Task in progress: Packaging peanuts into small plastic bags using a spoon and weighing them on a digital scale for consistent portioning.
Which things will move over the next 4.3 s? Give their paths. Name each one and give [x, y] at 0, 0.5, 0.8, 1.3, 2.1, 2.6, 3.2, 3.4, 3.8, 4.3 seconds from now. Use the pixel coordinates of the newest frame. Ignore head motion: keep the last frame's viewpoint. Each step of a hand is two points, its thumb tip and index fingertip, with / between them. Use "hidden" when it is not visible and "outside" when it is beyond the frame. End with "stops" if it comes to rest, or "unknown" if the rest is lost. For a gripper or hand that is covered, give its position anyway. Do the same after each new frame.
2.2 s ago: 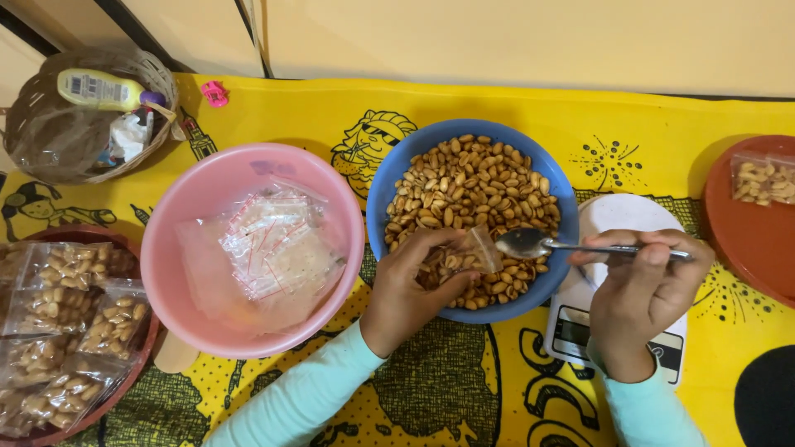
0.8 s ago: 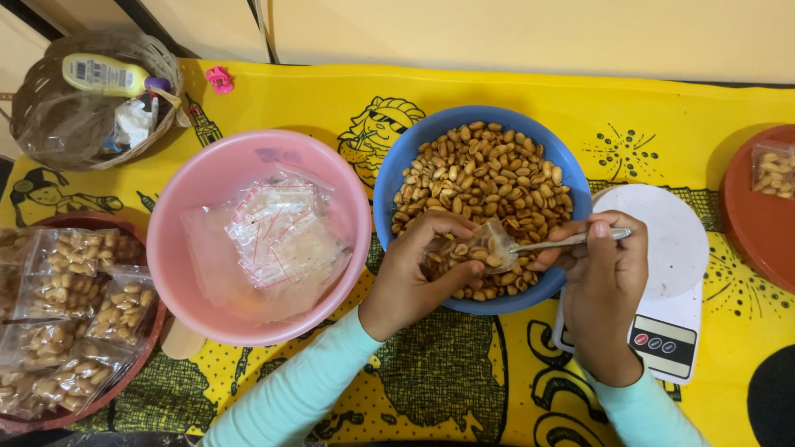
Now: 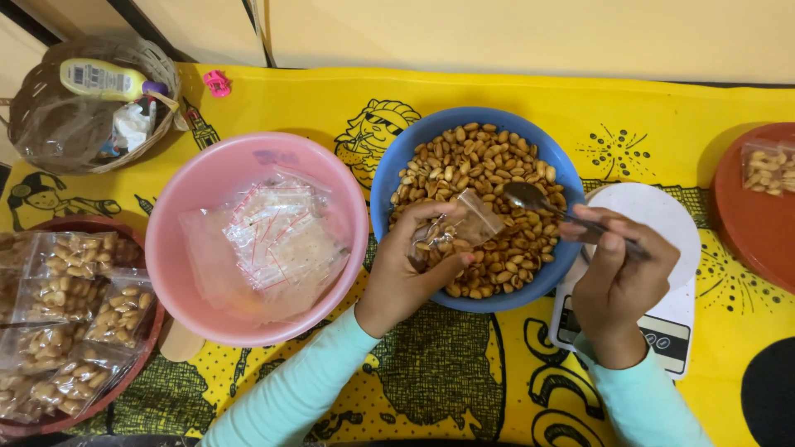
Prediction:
metal spoon: [571, 220] outside outside outside outside outside [787, 291] [786, 292] [787, 293] outside
small clear zip bag of peanuts: [457, 228] [556, 342] [679, 306] [663, 254] stops
left hand: [466, 257]/[454, 208] [566, 378]/[572, 320] [679, 334]/[693, 296] [655, 267]/[664, 227] [648, 261]/[653, 230] [647, 262]/[653, 238] stops
right hand: [616, 238]/[614, 222] outside outside outside outside outside outside outside outside outside

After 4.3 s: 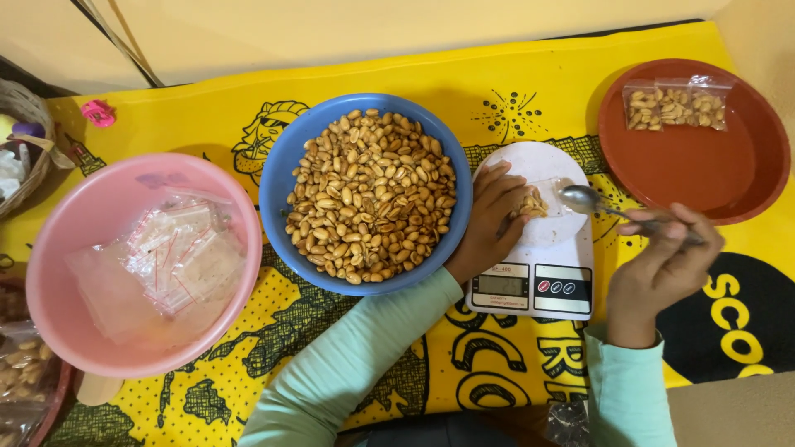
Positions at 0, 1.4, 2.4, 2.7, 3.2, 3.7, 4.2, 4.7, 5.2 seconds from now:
metal spoon: [626, 217] [592, 274] [353, 276] stops
small clear zip bag of peanuts: [540, 202] [531, 206] [617, 264] [525, 219] [427, 176] [417, 163] [409, 169] [417, 176] [416, 192]
left hand: [526, 212]/[533, 190] [529, 218]/[535, 199] [619, 314]/[599, 262] [521, 256]/[514, 215] [413, 176]/[416, 160] [410, 163]/[412, 148] [396, 162]/[390, 135] [399, 174]/[391, 137] [404, 186]/[384, 151]
right hand: [679, 227]/[676, 209] [589, 258]/[575, 257] [622, 292]/[640, 250] [549, 223]/[544, 191] [448, 173]/[448, 157] [440, 155]/[435, 143] [436, 160]/[434, 156] [442, 179]/[442, 156] [442, 189]/[438, 178]

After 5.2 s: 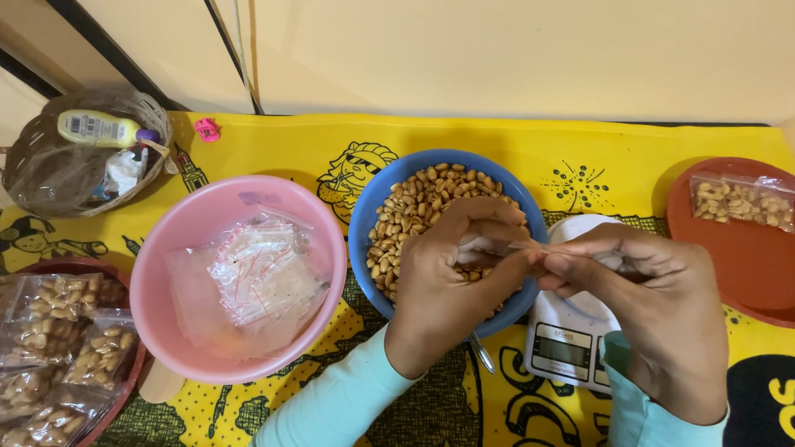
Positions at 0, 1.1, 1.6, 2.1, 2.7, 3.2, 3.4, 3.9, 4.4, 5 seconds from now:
small clear zip bag of peanuts: [534, 257] [528, 264] [539, 243] [549, 234] [535, 224] [547, 234] [551, 241] [542, 241] [540, 250] [536, 254]
left hand: [532, 252]/[516, 218] [513, 245]/[497, 195] [533, 268]/[518, 181] [538, 271]/[523, 187] [537, 274]/[531, 189] [531, 258]/[529, 207] [532, 257]/[530, 217] [537, 251]/[529, 244] [530, 247]/[530, 237] [526, 242]/[530, 236]
right hand: [554, 257]/[550, 246] [551, 250]/[548, 245] [564, 246]/[561, 211] [554, 254]/[558, 240] [546, 268]/[553, 233] [549, 263]/[551, 230] [540, 263]/[540, 231] [538, 264]/[546, 239] [554, 247]/[545, 231] [544, 241]/[538, 223]

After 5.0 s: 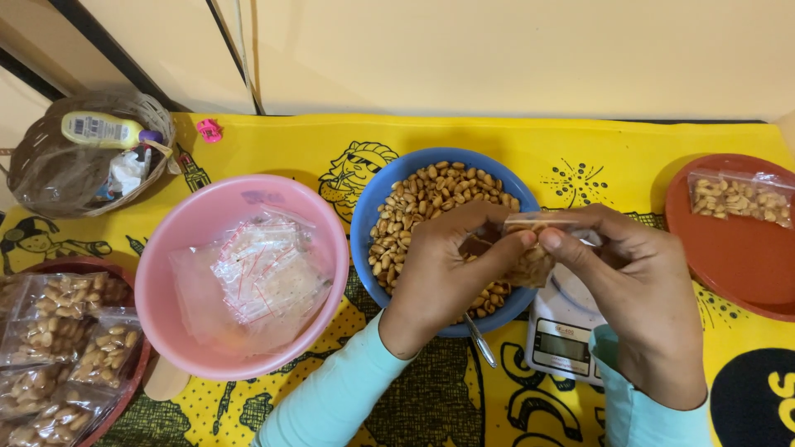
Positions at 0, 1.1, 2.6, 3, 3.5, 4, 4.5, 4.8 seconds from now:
small clear zip bag of peanuts: [537, 248] [538, 231] [712, 224] [696, 226] [693, 219] stops
left hand: [527, 236]/[530, 230] [534, 257]/[528, 210] [408, 275]/[417, 268] [403, 276]/[411, 267] [403, 281]/[407, 270] stops
right hand: [544, 235]/[538, 218] [547, 241]/[555, 214] [717, 236]/[718, 226] [706, 231]/[705, 232] [701, 223]/[707, 223] [696, 224]/[703, 211] [701, 232]/[698, 216] [699, 232]/[697, 217]

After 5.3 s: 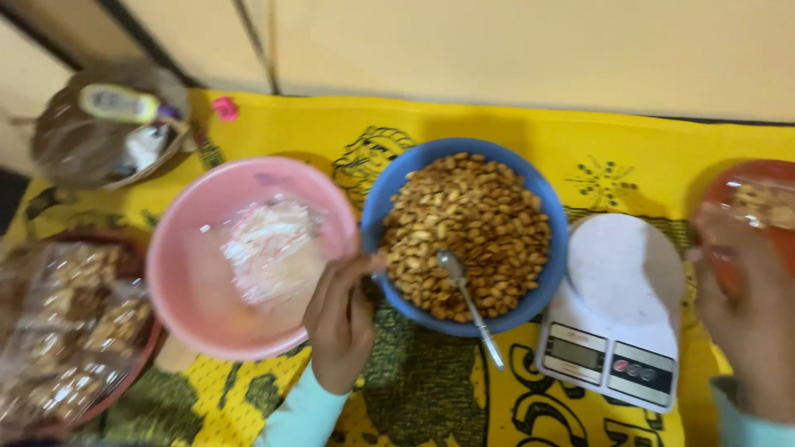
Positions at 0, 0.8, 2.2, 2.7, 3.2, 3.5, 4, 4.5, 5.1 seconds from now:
metal spoon: [470, 304] [509, 312] [462, 319] stops
small clear zip bag: hidden hidden [459, 280] [465, 317] [467, 307] [458, 293] [469, 289] [464, 293] [476, 295]
left hand: [351, 280]/[377, 262] [324, 273]/[299, 254] [439, 297]/[438, 251] [461, 323]/[459, 286] [485, 336]/[468, 314] [463, 315]/[455, 317] [463, 319]/[454, 330] [463, 318]/[448, 290] [447, 299]/[429, 257]
right hand: [699, 256]/[705, 219] [523, 323]/[530, 311] [572, 289]/[566, 286] [479, 326]/[479, 307] [487, 321]/[514, 308] [475, 322]/[495, 320] [476, 330]/[508, 352] [494, 307]/[496, 299] [519, 303]/[507, 297]

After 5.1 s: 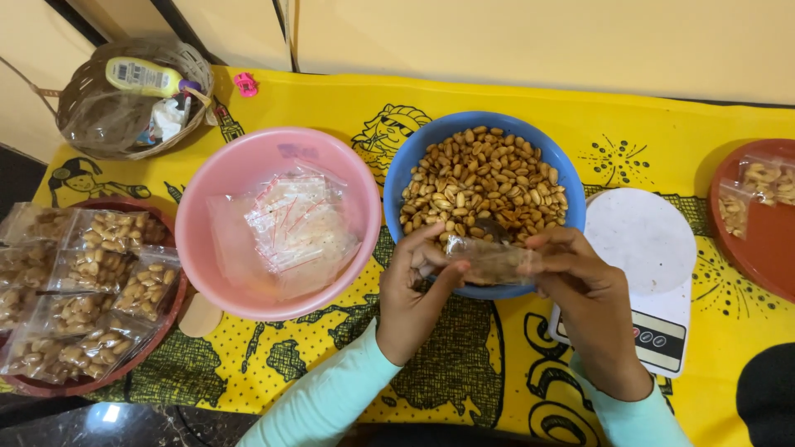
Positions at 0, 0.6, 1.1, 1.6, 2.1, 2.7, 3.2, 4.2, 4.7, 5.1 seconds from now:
metal spoon: [499, 236] [499, 236] [499, 236] [542, 244] [534, 245] [543, 238] [540, 254] [527, 236] [553, 232] [552, 251]
small clear zip bag: [489, 262] [494, 278] [461, 264] [451, 257] [451, 259] [454, 259] [460, 264] [451, 269] [455, 265] [459, 261]
left hand: [461, 266]/[443, 226] [515, 322]/[497, 254] [487, 276]/[467, 237] [474, 263]/[453, 226] [474, 265]/[454, 229] [476, 266]/[458, 229] [482, 271]/[464, 227] [482, 280]/[446, 241] [483, 276]/[456, 237] [484, 276]/[459, 236]
right hand: [531, 270]/[520, 264] [522, 285]/[502, 273] [533, 289]/[555, 255] [548, 236]/[532, 231] [551, 240]/[547, 235] [564, 233]/[561, 229] [560, 252]/[563, 244] [546, 240]/[542, 230] [582, 226]/[580, 223] [581, 240]/[578, 236]

